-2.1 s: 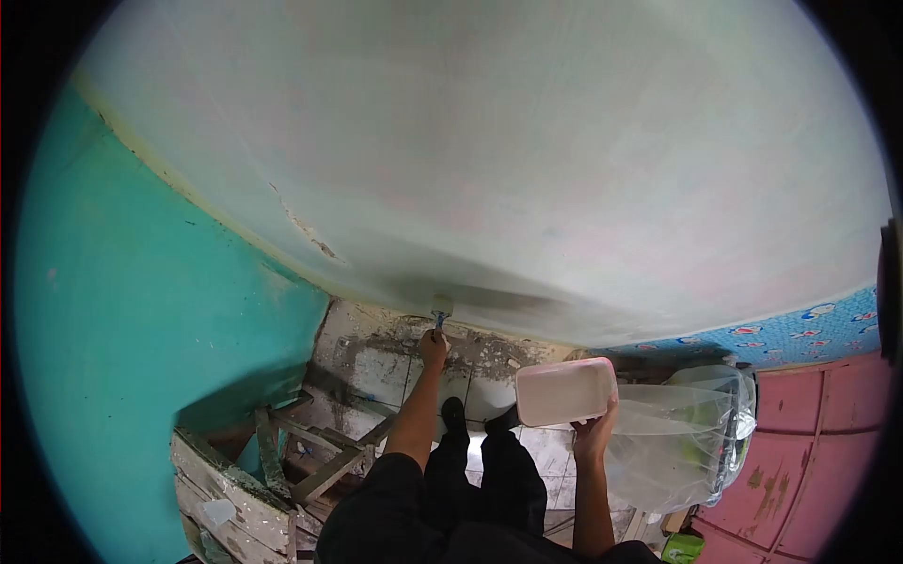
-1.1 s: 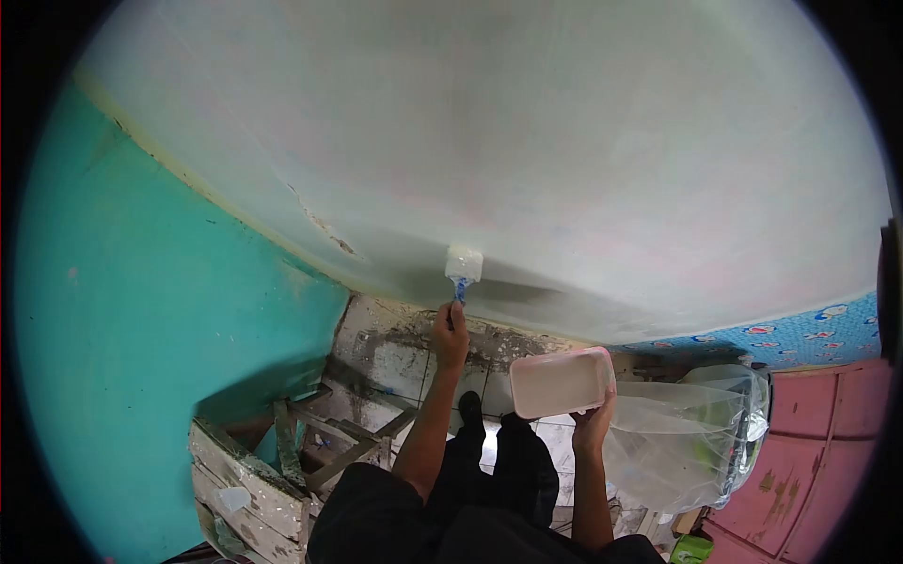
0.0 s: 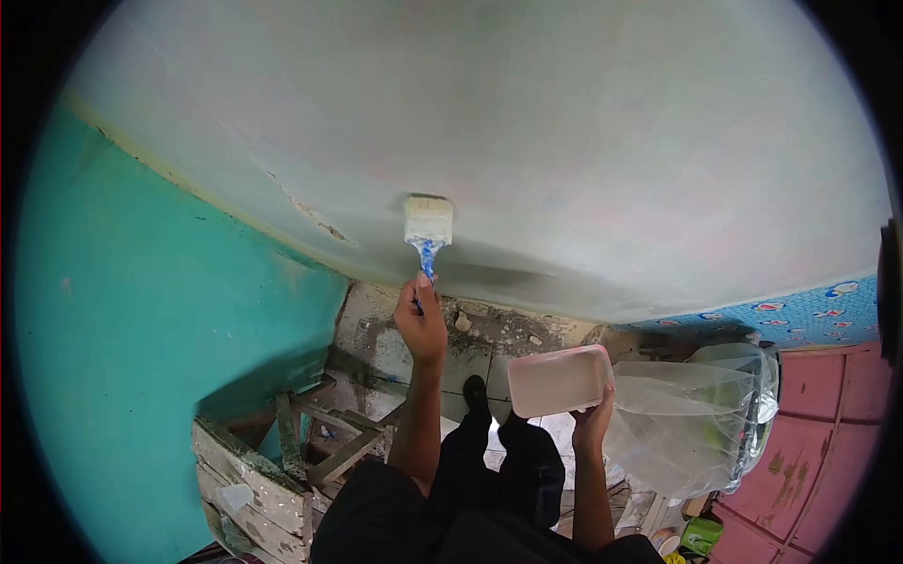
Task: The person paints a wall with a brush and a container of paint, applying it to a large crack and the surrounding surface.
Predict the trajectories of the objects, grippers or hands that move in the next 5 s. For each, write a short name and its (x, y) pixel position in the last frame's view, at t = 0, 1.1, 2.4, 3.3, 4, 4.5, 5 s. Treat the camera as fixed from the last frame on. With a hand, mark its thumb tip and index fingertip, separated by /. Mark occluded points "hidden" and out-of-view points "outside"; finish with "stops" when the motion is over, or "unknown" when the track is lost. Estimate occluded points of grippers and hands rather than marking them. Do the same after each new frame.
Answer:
paintbrush with blue handle: (427, 245) (469, 289) (452, 282) (473, 300) (474, 285) (479, 311) (463, 282)
pink rectangular paint container: (560, 381) (532, 393) (521, 395) (525, 397) (528, 404) (532, 401) (536, 411)
left hand: (423, 279)/(437, 282) (465, 300)/(472, 308) (448, 299)/(455, 303) (471, 306)/(474, 314) (472, 302)/(478, 301) (476, 316)/(478, 322) (455, 297)/(464, 305)
right hand: (610, 387)/(599, 373) (573, 392)/(564, 383) (560, 394)/(552, 385) (558, 399)/(552, 391) (564, 402)/(558, 393) (564, 401)/(560, 393) (579, 406)/(570, 396)

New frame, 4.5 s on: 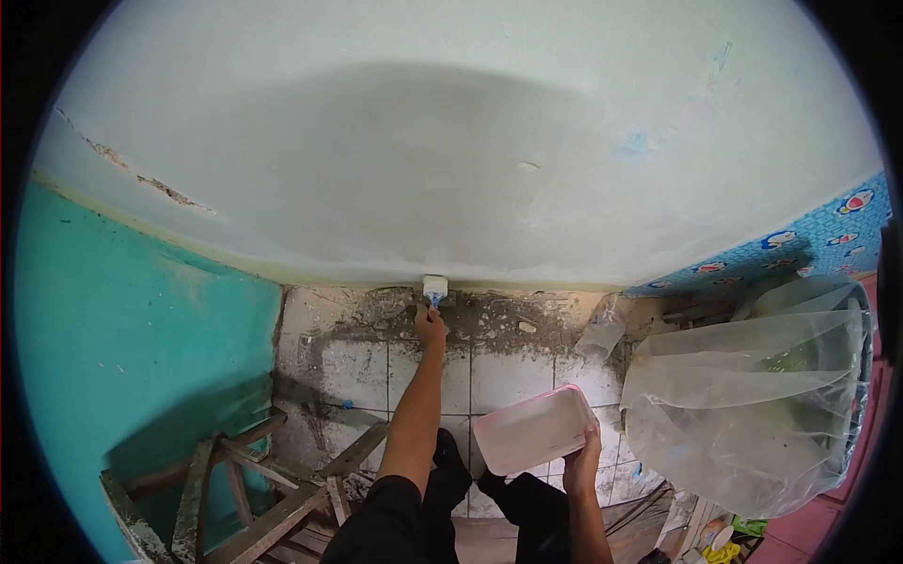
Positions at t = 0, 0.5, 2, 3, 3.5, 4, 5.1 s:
paintbrush with blue handle: (435, 296) (338, 215) (292, 165) hidden (268, 244) hidden (180, 157)
pink rectangular paint container: (533, 430) (544, 473) (516, 520) (606, 549) (606, 467) (525, 309) (525, 367)
left hand: (430, 304)/(436, 313) (322, 246)/(351, 265) (279, 215)/(306, 229) unknown
right hand: (592, 423)/(581, 408) (640, 450)/(614, 425) (642, 499)/(606, 459) (778, 495)/(717, 454) unknown

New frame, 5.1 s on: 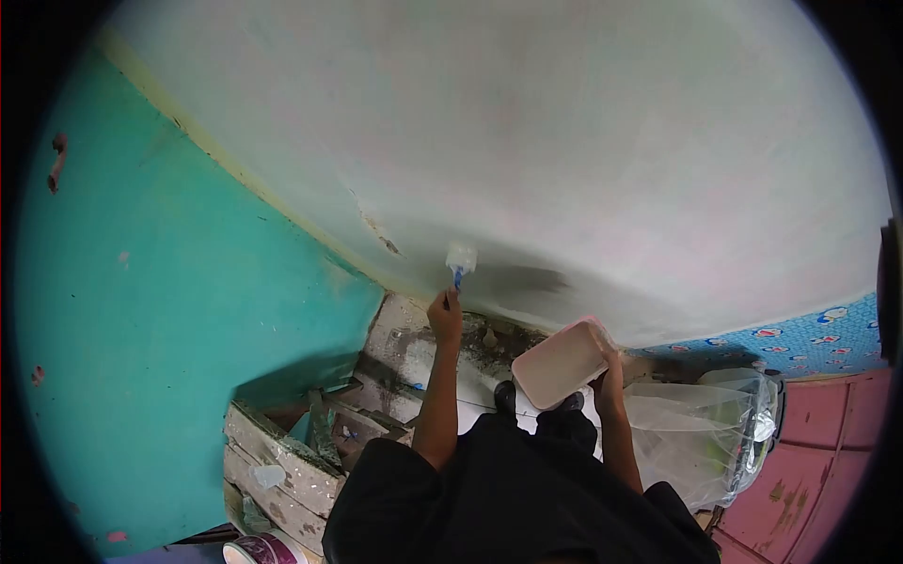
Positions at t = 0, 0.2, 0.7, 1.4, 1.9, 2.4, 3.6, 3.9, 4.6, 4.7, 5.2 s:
paintbrush with blue handle: (459, 271) (458, 291) (428, 219) (477, 300) (456, 253) (471, 296) (457, 285) (426, 197) (468, 290) (468, 273) (490, 107)
pink rectangular paint container: (563, 362) (567, 368) (562, 371) (571, 386) (567, 385) (578, 395) (575, 393) (561, 385) (590, 396) (591, 396) (578, 400)
left hand: (450, 288)/(454, 298) (452, 300)/(453, 312) (421, 249)/(439, 261) (472, 309)/(472, 321) (452, 278)/(464, 283) (467, 304)/(469, 316) (450, 291)/(454, 307) (404, 220)/(421, 242) (461, 299)/(465, 314) (458, 285)/(465, 301) (471, 163)/(499, 183)
right hand: (607, 350)/(597, 339) (610, 357)/(603, 344) (607, 360)/(599, 347) (618, 375)/(611, 365) (610, 373)/(604, 360) (619, 385)/(615, 369) (620, 386)/(615, 368) (604, 379)/(599, 359) (633, 388)/(627, 371) (634, 389)/(625, 372) (624, 387)/(612, 372)

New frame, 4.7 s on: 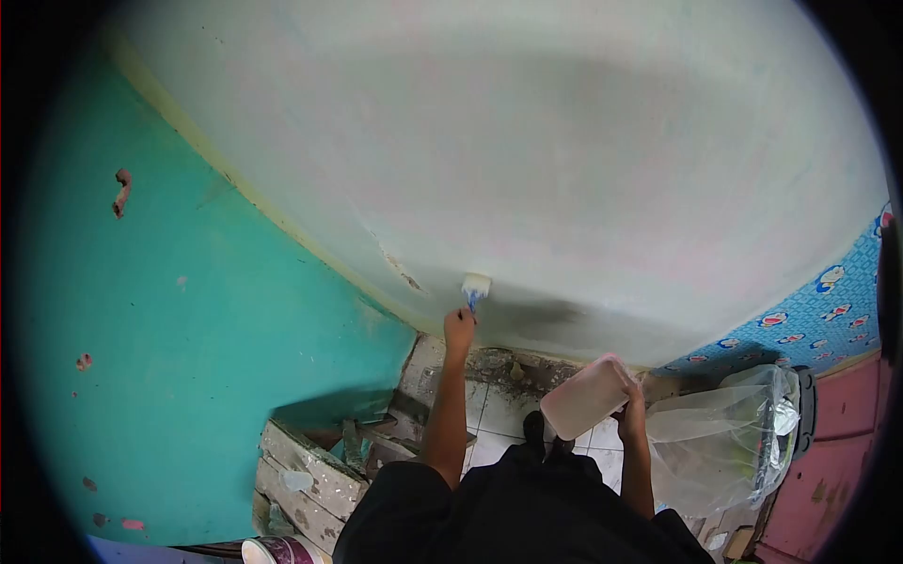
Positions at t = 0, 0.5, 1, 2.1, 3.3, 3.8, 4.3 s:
paintbrush with blue handle: (473, 296) (429, 160) (501, 308) (484, 313) (448, 283) (454, 282) (467, 309)
pink rectangular paint container: (588, 396) (577, 400) (601, 412) (592, 409) (541, 438) (536, 427) (543, 415)
left hand: (465, 306)/(472, 320) (420, 195)/(445, 206) (495, 318)/(497, 326) (480, 324)/(483, 334) (443, 289)/(450, 305) (447, 299)/(452, 303) (462, 315)/(465, 329)
right hand: (628, 385)/(621, 373) (618, 384)/(609, 373) (644, 396)/(633, 388) (632, 392)/(624, 385) (573, 442)/(579, 427) (568, 428)/(570, 416) (575, 406)/(576, 394)

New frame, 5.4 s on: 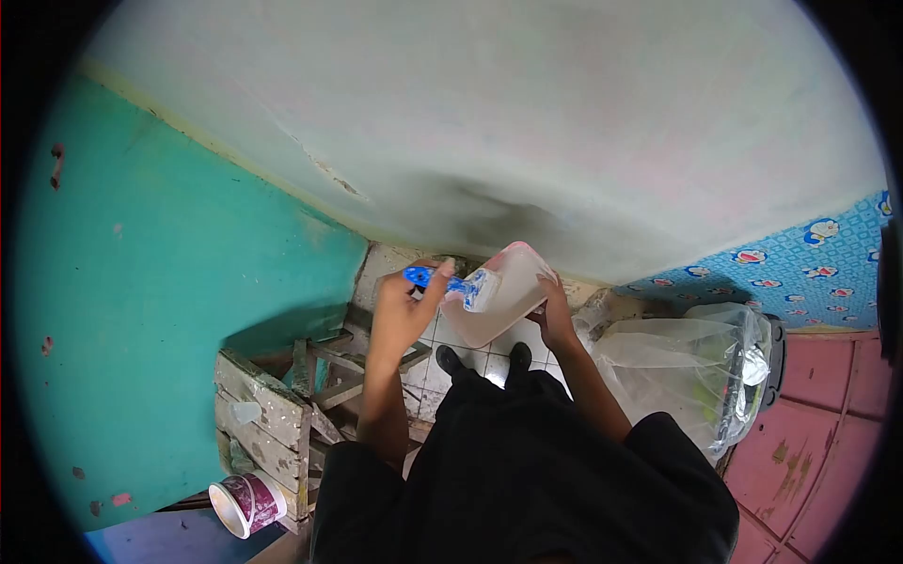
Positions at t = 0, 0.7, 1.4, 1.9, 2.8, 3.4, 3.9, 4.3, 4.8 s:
paintbrush with blue handle: (457, 286) (487, 269) (451, 324) (431, 307) (443, 244) (447, 247) (425, 221) (459, 261) (432, 227)
pink rectangular paint container: (501, 296) (504, 296) (503, 292) (482, 293) (490, 309) (496, 318) (491, 316) (492, 323) (485, 321)
left hand: (446, 270)/(445, 275) (493, 263)/(483, 262) (422, 331)/(430, 333) (407, 326)/(417, 329) (441, 256)/(443, 259) (443, 253)/(446, 261) (424, 237)/(429, 239) (456, 266)/(457, 271) (430, 242)/(437, 247)
right hand: (542, 277)/(536, 267) (549, 277)/(540, 266) (546, 282)/(537, 275) (519, 286)/(515, 280) (521, 307)/(518, 301) (524, 315)/(522, 308) (521, 311)/(517, 304) (520, 318)/(519, 312) (515, 314)/(513, 308)

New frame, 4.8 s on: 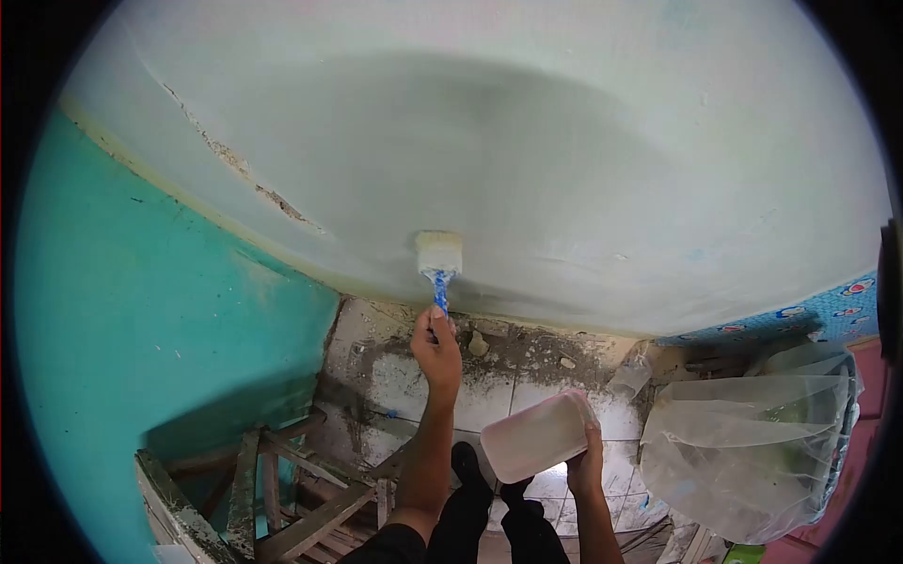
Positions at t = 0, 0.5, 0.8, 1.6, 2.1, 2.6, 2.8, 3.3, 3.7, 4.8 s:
paintbrush with blue handle: (440, 278) (477, 322) (454, 310) (374, 233) (435, 308) (348, 249) (375, 260) (426, 316) (368, 267) (384, 267)
pink rectangular paint container: (538, 437) (541, 435) (537, 436) (510, 449) (524, 448) (497, 444) (487, 444) (490, 448) (480, 447) (491, 459)
left hand: (437, 309)/(450, 316) (476, 331)/(478, 337) (449, 318)/(453, 331) (368, 268)/(380, 273) (431, 314)/(434, 328) (336, 287)/(356, 297) (366, 289)/(378, 293) (421, 324)/(424, 335) (360, 296)/(373, 311) (372, 290)/(381, 310)
right hand: (591, 424)/(580, 409) (589, 425)/(580, 413) (586, 424)/(579, 411) (575, 431)/(562, 411) (580, 434)/(573, 420) (555, 428)/(548, 411) (541, 430)/(534, 414) (541, 436)/(536, 423) (537, 433)/(528, 418) (548, 445)/(539, 430)

